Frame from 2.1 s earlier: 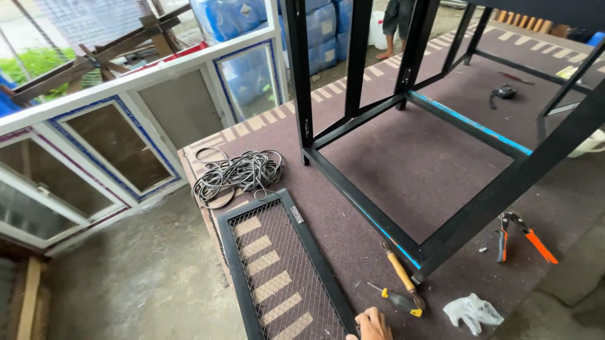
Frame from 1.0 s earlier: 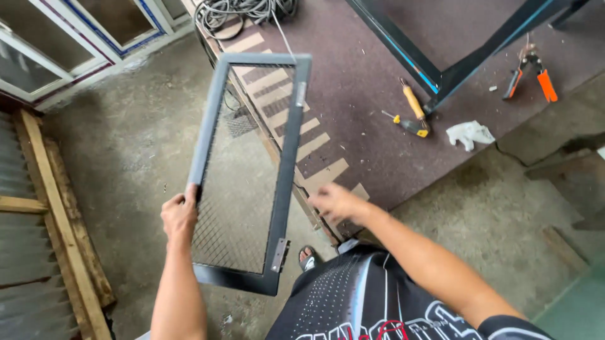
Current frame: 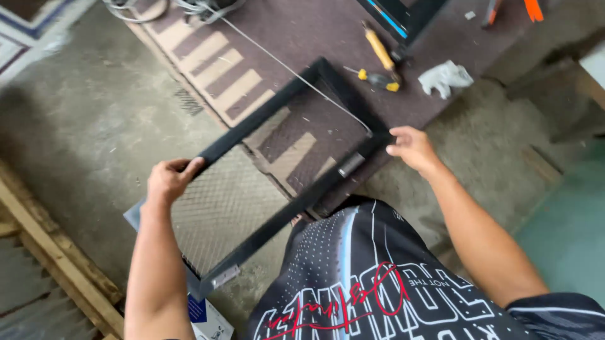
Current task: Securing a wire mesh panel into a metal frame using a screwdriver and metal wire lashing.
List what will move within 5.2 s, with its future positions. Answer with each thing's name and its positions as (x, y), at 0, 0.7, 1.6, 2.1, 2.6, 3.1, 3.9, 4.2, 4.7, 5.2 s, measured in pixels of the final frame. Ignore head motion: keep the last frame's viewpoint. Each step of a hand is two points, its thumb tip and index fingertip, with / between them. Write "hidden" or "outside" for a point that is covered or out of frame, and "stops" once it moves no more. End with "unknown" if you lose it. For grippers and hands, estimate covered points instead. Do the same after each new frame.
black metal frame with wire mesh: (260, 175) (269, 173) (254, 185) (245, 191) (247, 194) (254, 195) (258, 195) stops
yellow and gray screwdriver: (375, 79) (375, 79) (404, 114) (352, 156) (343, 155) (357, 161) (356, 156) (360, 154) (360, 152) (375, 158)
tangled gray spline cord: (194, 8) (315, 96) (330, 117) (324, 119) (320, 117) (329, 132) stops
left hand: (202, 163)/(193, 166) (358, 133)/(349, 118) (363, 154)/(361, 148) (360, 152)/(357, 146) (364, 152)/(353, 145) (372, 168)/(366, 154) (372, 170)/(368, 151) (372, 170)/(368, 151) (373, 170)/(369, 151) (378, 173)/(374, 161)
right hand: (389, 149)/(393, 132) (385, 145)/(375, 137) (385, 116)/(386, 106) (387, 159)/(383, 146) (377, 159)/(384, 152) (390, 152)/(392, 146) (384, 156)/(386, 150) (384, 154)/(384, 145) (383, 153)/(385, 148) (390, 158)/(391, 148)

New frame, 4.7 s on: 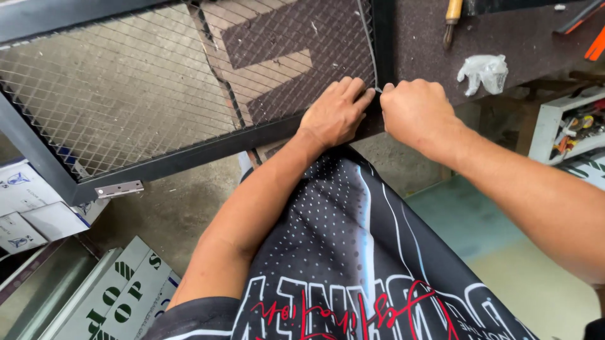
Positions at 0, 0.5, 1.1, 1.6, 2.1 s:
black metal frame with wire mesh: (194, 77) (194, 82) (202, 82) (194, 80) (196, 98)
yellow and gray screwdriver: (384, 93) (400, 96) (393, 92) (422, 63) (409, 31)
tangled gray spline cord: (369, 42) (369, 42) (369, 42) (369, 42) (349, 5)
left hand: (364, 116)/(373, 90) (368, 122)/(371, 105) (365, 121)/(369, 106) (373, 116)/(367, 102) (357, 64)/(349, 66)
right hand: (389, 102)/(393, 96) (398, 114)/(404, 101) (387, 99)/(400, 92) (417, 82)/(433, 76) (432, 53)/(448, 21)

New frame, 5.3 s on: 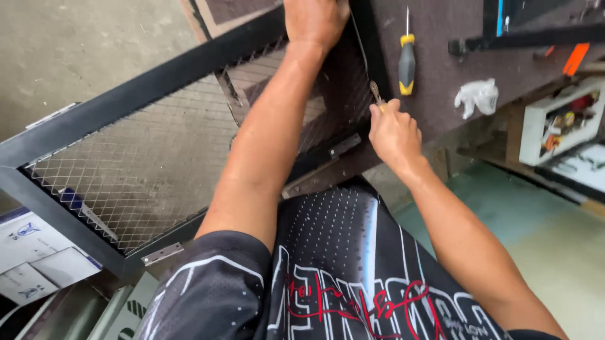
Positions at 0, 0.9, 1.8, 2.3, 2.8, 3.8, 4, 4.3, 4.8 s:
black metal frame with wire mesh: (208, 137) (212, 153) (226, 170) (240, 169) (237, 157) (233, 33) (202, 42) (200, 64) (73, 1)
wooden-handled spline roller: (384, 110) (374, 76) (371, 73) (398, 101) (400, 91) (421, 73) (370, 16) outside outside
tangled gray spline cord: (359, 40) (362, 41) (357, 32) (338, 7) outside outside outside outside outside
left hand: outside/(339, 2) (360, 3)/(351, 6) (351, 4)/(338, 4) (333, 16)/outside (212, 248)/(221, 239) (112, 25)/(136, 37) (67, 25)/(101, 43) (59, 54)/(94, 70) outside
right hand: (372, 98)/(389, 105) (363, 76)/(379, 84) (358, 64)/(375, 68) (381, 102)/(401, 99) (378, 98)/(393, 92) (392, 71)/(401, 77) (338, 21)/(346, 25) outside outside

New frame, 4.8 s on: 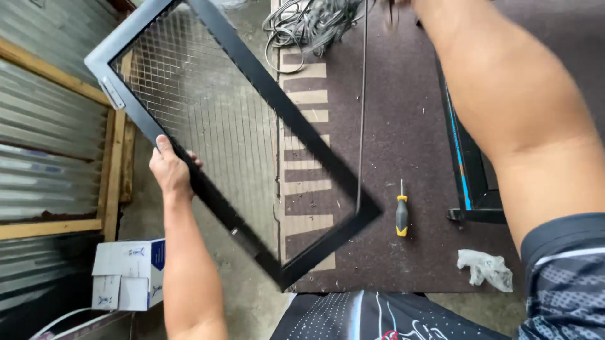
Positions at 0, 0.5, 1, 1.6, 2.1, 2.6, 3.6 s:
black metal frame with wire mesh: (236, 137) (259, 206) (227, 158) (296, 171) (303, 162) (302, 210) (313, 217)
yellow and gray screwdriver: (402, 212) (402, 212) (402, 212) (402, 212) (402, 212) (393, 256) (388, 314)
wooden-handled spline roller: (395, 5) (367, 81) (379, 12) (376, 83) (420, 156) (435, 204) hidden
tangled gray spline cord: (317, 21) (313, 32) (296, 16) (308, 126) (308, 126) (308, 126) (329, 222)
left hand: (160, 133)/(178, 143) (194, 174)/(206, 184) (161, 133)/(172, 146) (256, 130)/(258, 143) (318, 217)/(298, 225) (332, 310)/(330, 290) (329, 270)/(322, 262)
right hand: outside/(371, 10) (351, 61)/(352, 66) outside (355, 74)/(357, 75) (403, 172)/(431, 147) (396, 245)/(393, 237) (381, 310)/(389, 299)

